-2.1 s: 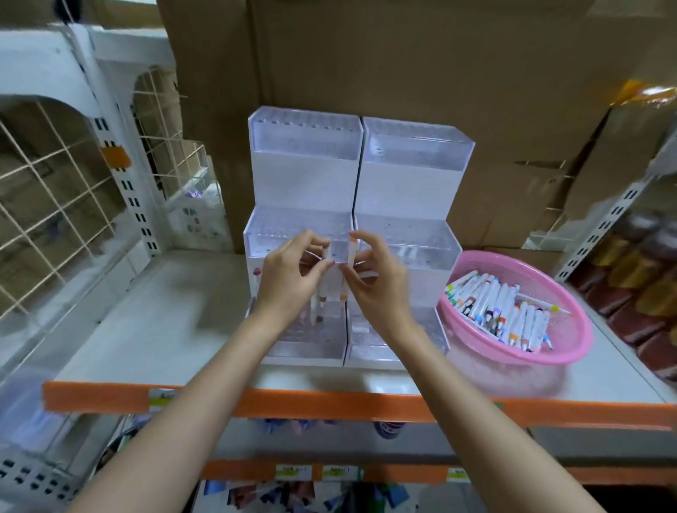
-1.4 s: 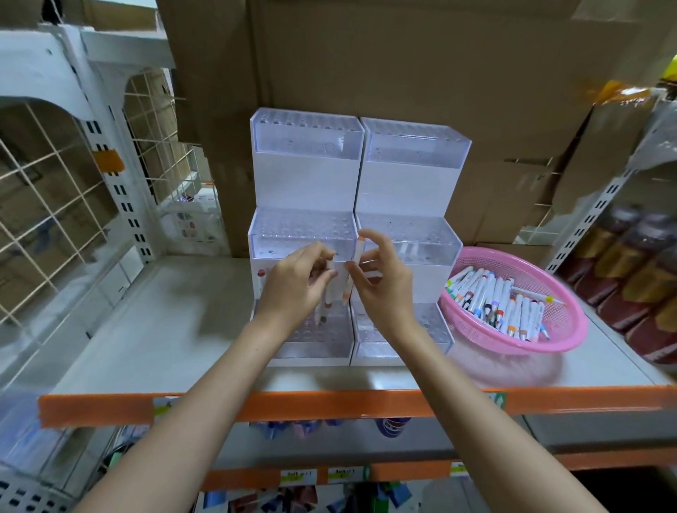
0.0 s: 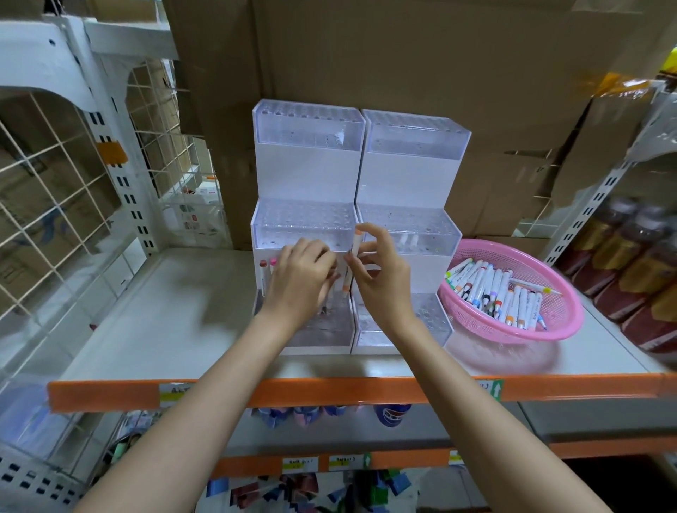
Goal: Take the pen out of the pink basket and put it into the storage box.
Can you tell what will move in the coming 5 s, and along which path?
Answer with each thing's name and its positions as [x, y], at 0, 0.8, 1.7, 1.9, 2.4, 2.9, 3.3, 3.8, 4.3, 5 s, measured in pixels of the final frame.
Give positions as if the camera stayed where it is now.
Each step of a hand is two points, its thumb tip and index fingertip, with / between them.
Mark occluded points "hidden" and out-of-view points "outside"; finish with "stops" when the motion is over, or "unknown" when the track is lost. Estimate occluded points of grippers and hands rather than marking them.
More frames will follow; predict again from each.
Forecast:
white marker with orange cap: [352, 262] [350, 266] [342, 286] [341, 286] [343, 283] stops
left hand: [330, 275]/[326, 270] [312, 284]/[326, 262] [304, 286]/[315, 261] [301, 290]/[313, 264] [373, 290]/[361, 259] [513, 303]/[503, 284] [483, 277]/[469, 272] [483, 292]/[480, 293] [482, 289]/[486, 292] [505, 267]/[506, 231]
right hand: [349, 254]/[355, 230] [347, 259]/[353, 240] [344, 270]/[350, 272] [342, 270]/[348, 269] [385, 292]/[395, 266] [525, 294]/[528, 283] [525, 285]/[515, 268] [514, 281]/[509, 282] [524, 286]/[515, 287] [529, 269]/[535, 237]

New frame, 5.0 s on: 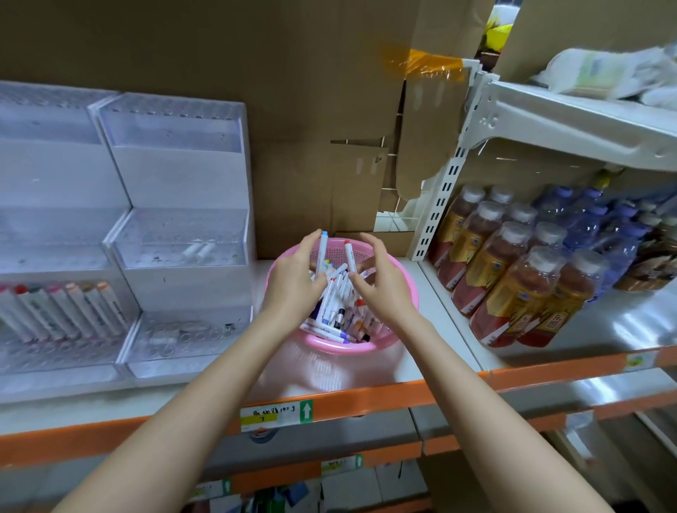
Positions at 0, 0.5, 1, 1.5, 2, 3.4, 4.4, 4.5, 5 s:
white marker with blue cap: [320, 257] [256, 251] [83, 269] outside outside [4, 328] [5, 330] [5, 331] outside
white marker with red cap: [353, 271] [281, 251] [131, 267] [2, 290] [13, 294] [13, 307] [23, 324] [21, 329] [14, 325]
left hand: [322, 271]/[323, 231] [257, 264]/[251, 221] [68, 276]/[45, 228] outside outside outside outside outside [62, 321]/[89, 300]
right hand: [352, 271]/[358, 235] [276, 261]/[279, 218] [116, 273]/[111, 229] outside outside outside outside/[2, 305] outside [130, 319]/[140, 297]

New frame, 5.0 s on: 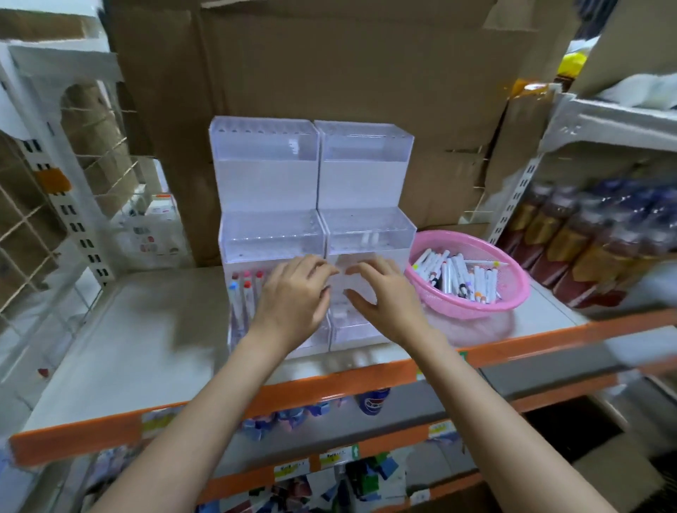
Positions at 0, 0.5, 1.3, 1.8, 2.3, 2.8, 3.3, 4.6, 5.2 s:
white marker with yellow cap: hidden hidden hidden [430, 255] [448, 252] [424, 227] [284, 247] [267, 289] [267, 302]
white marker with purple cap: hidden hidden hidden [473, 263] [478, 253] [440, 234] [319, 245] [278, 278] [281, 275]
left hand: [326, 289]/[331, 275] [464, 284]/[457, 276] [426, 267]/[429, 270] [441, 267]/[442, 262] [463, 260]/[469, 228] [433, 231]/[445, 198] [287, 244]/[288, 209] [260, 285]/[266, 268] [256, 289]/[262, 277]
right hand: [347, 291]/[350, 275] [471, 286]/[468, 263] [474, 275]/[470, 273] [472, 275]/[469, 277] [476, 261]/[475, 230] [440, 245]/[439, 205] [318, 256]/[311, 214] [276, 279]/[273, 244] [278, 278]/[277, 242]

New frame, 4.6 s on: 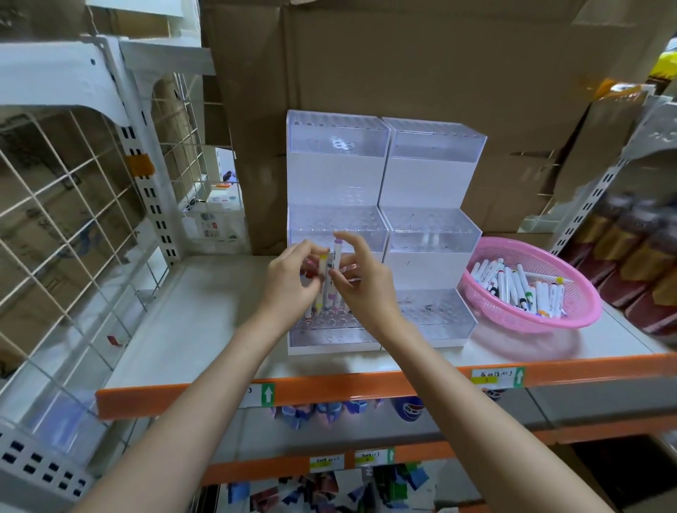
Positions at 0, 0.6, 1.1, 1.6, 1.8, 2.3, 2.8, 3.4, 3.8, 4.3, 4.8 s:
white marker with yellow cap: [320, 281] [320, 294] stops
white marker with purple cap: [335, 271] [338, 268] [330, 290] stops
white marker with dark green cap: hidden hidden hidden hidden hidden hidden hidden hidden hidden [523, 269] [534, 259]
left hand: [318, 276]/[324, 260] [313, 280]/[319, 269] [305, 288]/[315, 270] [304, 287]/[314, 269] [306, 288]/[315, 270] [312, 290]/[318, 271] [447, 308]/[453, 289] [516, 287]/[506, 267] [491, 275]/[489, 268] [495, 272]/[491, 278] [513, 262]/[513, 241]
right hand: [333, 272]/[334, 236] [335, 271]/[338, 235] [329, 278]/[329, 264] [329, 283]/[339, 280] [329, 284]/[340, 279] [335, 294]/[341, 280] [475, 291]/[478, 279] [533, 285]/[533, 273] [532, 282]/[522, 279] [527, 278]/[519, 270] [530, 270]/[537, 227]

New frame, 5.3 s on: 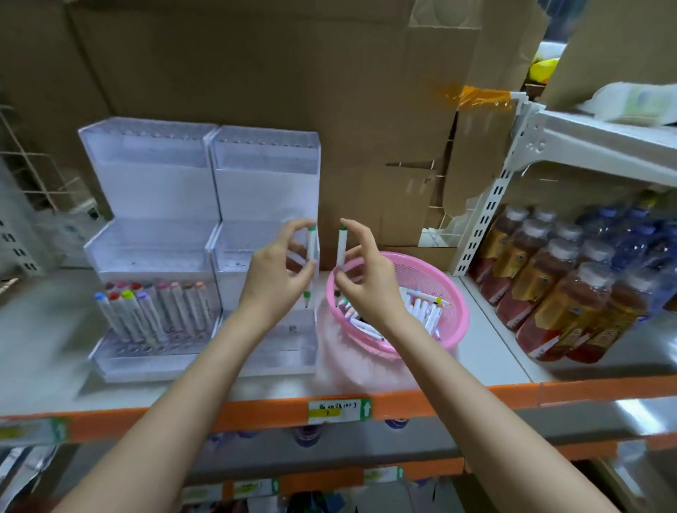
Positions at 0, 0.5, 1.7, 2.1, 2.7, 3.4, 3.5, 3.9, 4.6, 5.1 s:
white marker with light green cap: [310, 262] [155, 275] [153, 309] [161, 321] stops
white marker with dark green cap: [340, 259] [201, 265] [175, 293] [181, 295] [171, 303] [174, 318] stops
left hand: [316, 259]/[315, 223] [164, 266]/[149, 239] [156, 296]/[144, 286] [159, 310]/[148, 303] [137, 316]/[145, 299] [134, 315]/[148, 299] [134, 312]/[149, 298] [139, 297]/[147, 299] [358, 302]/[357, 302] [365, 295]/[362, 288]
right hand: [341, 272]/[342, 221] [199, 275]/[192, 221] [177, 300]/[158, 262] [182, 302]/[170, 265] [168, 298]/[156, 277] [165, 296]/[174, 295] [164, 297]/[173, 296] [169, 309]/[172, 294] [383, 297]/[383, 293] [385, 300]/[395, 281]

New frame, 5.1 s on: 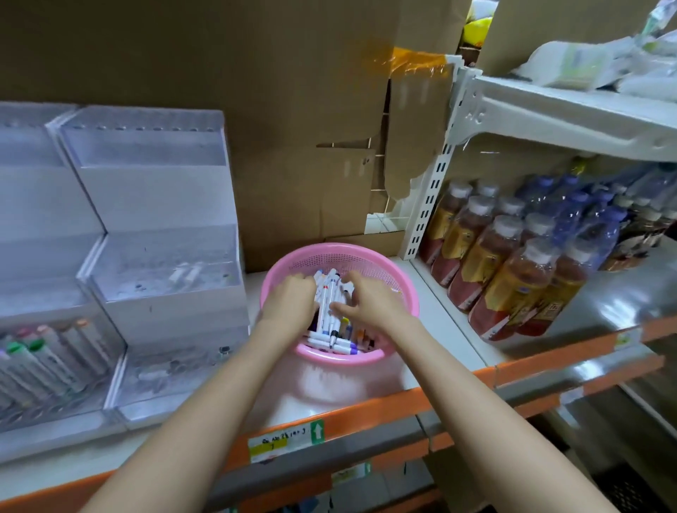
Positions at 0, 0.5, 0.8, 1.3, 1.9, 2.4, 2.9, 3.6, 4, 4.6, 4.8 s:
white marker with pale peach cap: hidden hidden [315, 281] [314, 274] [101, 311] outside [24, 354] [41, 368] [51, 372] stops
white marker with black cap: hidden [355, 288] [355, 280] [346, 280] [180, 298] [66, 320] [68, 337] [75, 338] [72, 344] stops
left hand: [310, 298]/[308, 290] [314, 300]/[305, 304] [315, 289]/[313, 279] [319, 276]/[319, 241] [119, 297]/[93, 250] [18, 315]/outside [45, 333]/[21, 312] [55, 342]/[44, 339] [63, 350]/[57, 342] [49, 361]/[49, 347] [29, 369]/[48, 338]
right hand: [333, 301]/[343, 277] [345, 297]/[344, 291] [347, 295]/[345, 275] [341, 276]/[343, 244] [172, 289]/[166, 251] [58, 314]/[54, 277] [55, 327]/[62, 295] [69, 330]/[68, 296] [68, 333]/[67, 304] [78, 333]/[71, 305] [78, 335]/[71, 309]

